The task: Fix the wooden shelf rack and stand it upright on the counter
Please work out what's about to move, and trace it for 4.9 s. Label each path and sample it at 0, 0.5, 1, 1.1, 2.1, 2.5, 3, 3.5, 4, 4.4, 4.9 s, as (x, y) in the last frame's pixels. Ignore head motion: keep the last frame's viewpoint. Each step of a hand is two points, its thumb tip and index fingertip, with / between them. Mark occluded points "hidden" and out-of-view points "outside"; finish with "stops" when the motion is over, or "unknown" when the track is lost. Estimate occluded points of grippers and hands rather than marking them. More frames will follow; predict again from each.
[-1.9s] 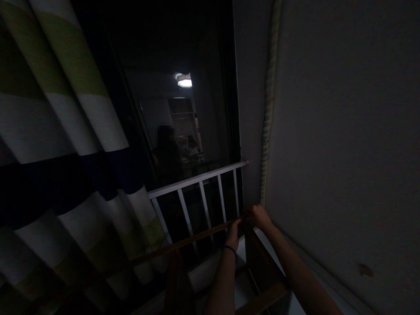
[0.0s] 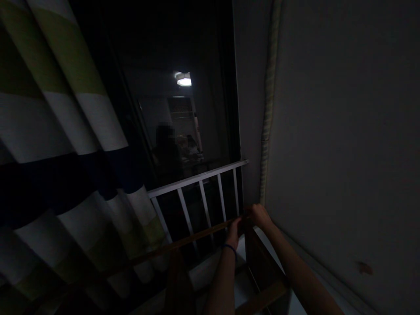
brown wooden shelf rack: (190, 270) (190, 270) (191, 270) (191, 270) (190, 263) (190, 262) (192, 260) (190, 255) (189, 262) stops

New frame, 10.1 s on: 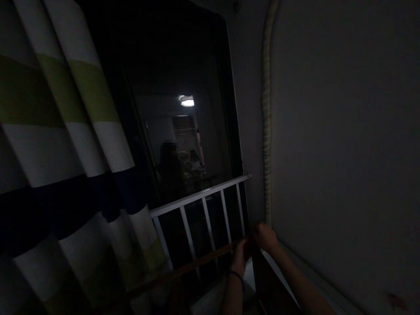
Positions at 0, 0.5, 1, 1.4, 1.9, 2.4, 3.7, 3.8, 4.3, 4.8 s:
brown wooden shelf rack: (192, 287) (192, 288) (192, 287) (192, 289) (192, 293) stops
right hand: (255, 230)/(250, 229) (257, 232)/(252, 231) (257, 232)/(253, 230) (258, 230)/(257, 232) (251, 229)/(248, 228) (251, 228)/(244, 223) (252, 224)/(248, 223) (250, 224)/(246, 223) (246, 226)/(242, 224) (249, 224)/(248, 222)

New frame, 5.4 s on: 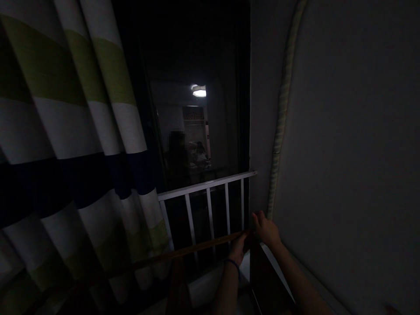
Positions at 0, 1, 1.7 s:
right hand: (253, 215)/(256, 217) (243, 223)/(240, 218) (250, 220)/(254, 216)

